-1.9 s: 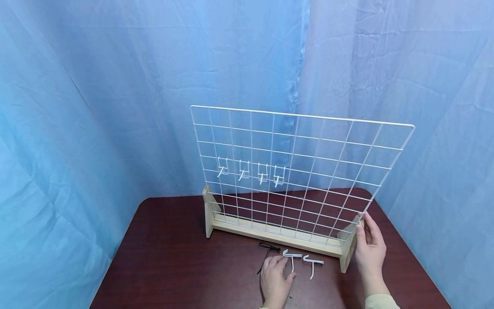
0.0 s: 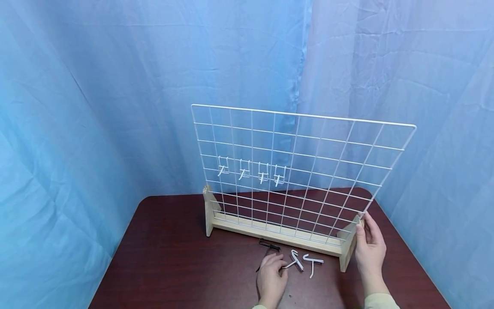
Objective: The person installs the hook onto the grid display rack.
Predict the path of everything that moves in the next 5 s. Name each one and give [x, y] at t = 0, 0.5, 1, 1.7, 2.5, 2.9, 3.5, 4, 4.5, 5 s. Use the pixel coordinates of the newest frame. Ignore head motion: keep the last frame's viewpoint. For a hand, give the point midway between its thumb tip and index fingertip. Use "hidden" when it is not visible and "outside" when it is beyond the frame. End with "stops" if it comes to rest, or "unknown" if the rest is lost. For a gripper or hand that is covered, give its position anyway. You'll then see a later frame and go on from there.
left hand: [289, 264] [292, 263] [292, 263] [291, 264] [292, 258] [294, 253] [294, 254] [294, 255] [294, 254] [298, 245]

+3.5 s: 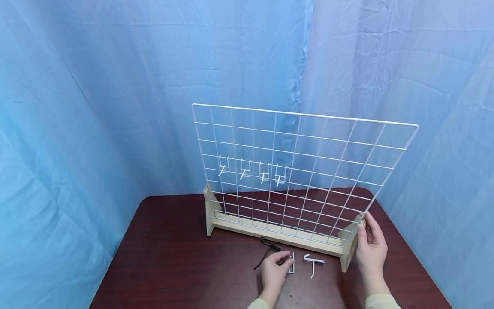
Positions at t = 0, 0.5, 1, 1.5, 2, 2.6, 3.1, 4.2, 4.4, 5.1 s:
white wire hook: [291, 263] [291, 262] [291, 261] [295, 252] [299, 237] [298, 214] [299, 199] [303, 177] stops
left hand: [295, 254] [295, 255] [295, 254] [299, 245] [302, 233] [299, 213] [299, 198] [305, 177] [305, 177] [306, 183]

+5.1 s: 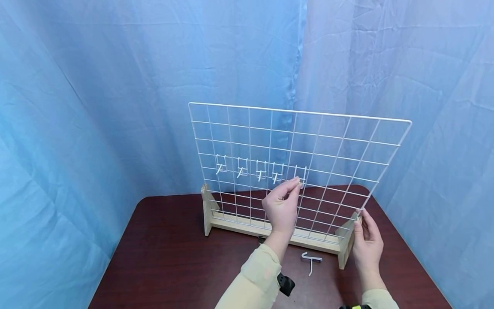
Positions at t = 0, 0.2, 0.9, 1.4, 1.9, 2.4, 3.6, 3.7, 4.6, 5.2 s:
left hand: [303, 180] [302, 183] [298, 189] [301, 211] [304, 229] [306, 240] [310, 258] stops

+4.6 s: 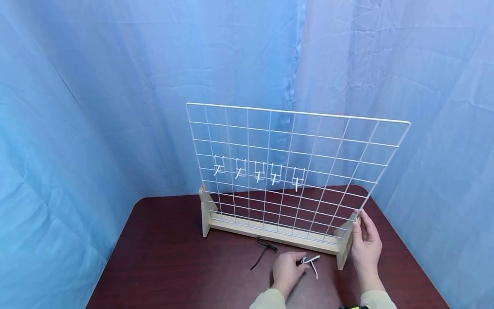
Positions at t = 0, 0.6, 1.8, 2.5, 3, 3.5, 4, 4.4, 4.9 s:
white wire hook: [311, 262] [311, 262] [294, 261] stops
left hand: [310, 257] [309, 258] [292, 251] [290, 249] [287, 249] [289, 258] [291, 261] stops

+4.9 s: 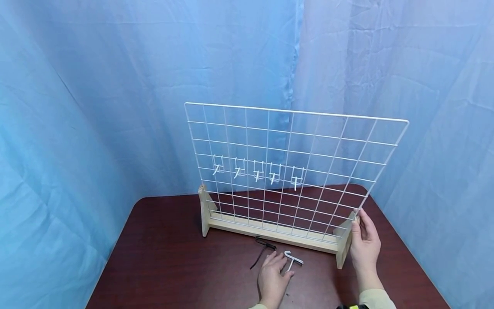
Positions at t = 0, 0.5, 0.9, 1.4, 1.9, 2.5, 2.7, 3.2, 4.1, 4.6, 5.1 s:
left hand: [293, 262] [294, 262] [290, 263] [290, 259] [292, 255] [287, 253] [284, 253] [285, 258] [283, 260] [283, 254] [284, 250]

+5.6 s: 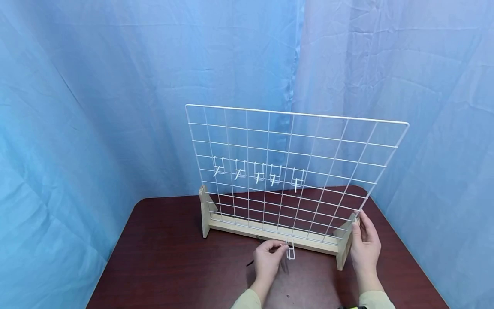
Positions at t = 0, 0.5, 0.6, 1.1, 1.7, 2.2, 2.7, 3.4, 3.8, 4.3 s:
white wire hook: [290, 250] [298, 234] [300, 230] [311, 210] [315, 191] [319, 183] [318, 179] [317, 182] stops
left hand: [290, 242] [298, 230] [300, 227] [310, 208] [317, 189] [321, 182] [322, 179] [323, 181] [323, 186] [315, 198]

